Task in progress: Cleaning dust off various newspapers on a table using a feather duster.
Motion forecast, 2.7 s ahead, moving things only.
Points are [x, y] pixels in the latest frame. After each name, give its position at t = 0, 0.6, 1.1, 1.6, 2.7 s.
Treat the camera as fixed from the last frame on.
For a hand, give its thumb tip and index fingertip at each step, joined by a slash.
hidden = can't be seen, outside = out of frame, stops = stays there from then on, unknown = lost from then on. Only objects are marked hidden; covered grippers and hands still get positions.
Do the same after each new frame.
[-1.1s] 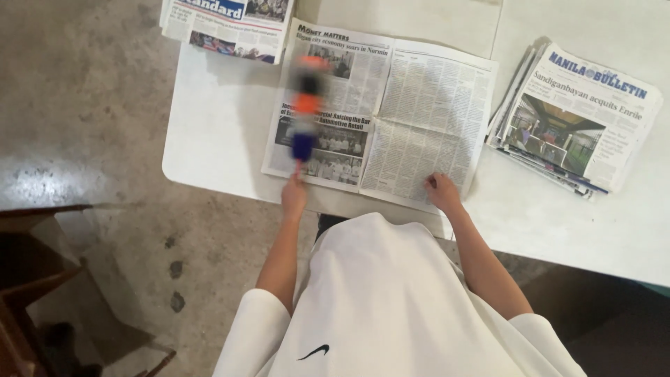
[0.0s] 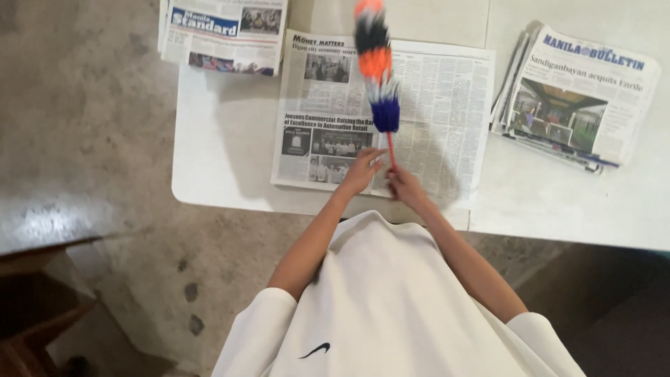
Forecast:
multicolored feather duster: [377, 71] [385, 140] [499, 128] [446, 114] [575, 88]
left hand: [384, 160]/[387, 150] [351, 171]/[352, 145] [356, 169]/[357, 143] [386, 174]/[382, 151] [376, 163]/[378, 161]
right hand: [391, 175]/[388, 176] [436, 202]/[439, 204] [480, 206]/[469, 220] [485, 193]/[486, 196] [515, 182]/[503, 195]

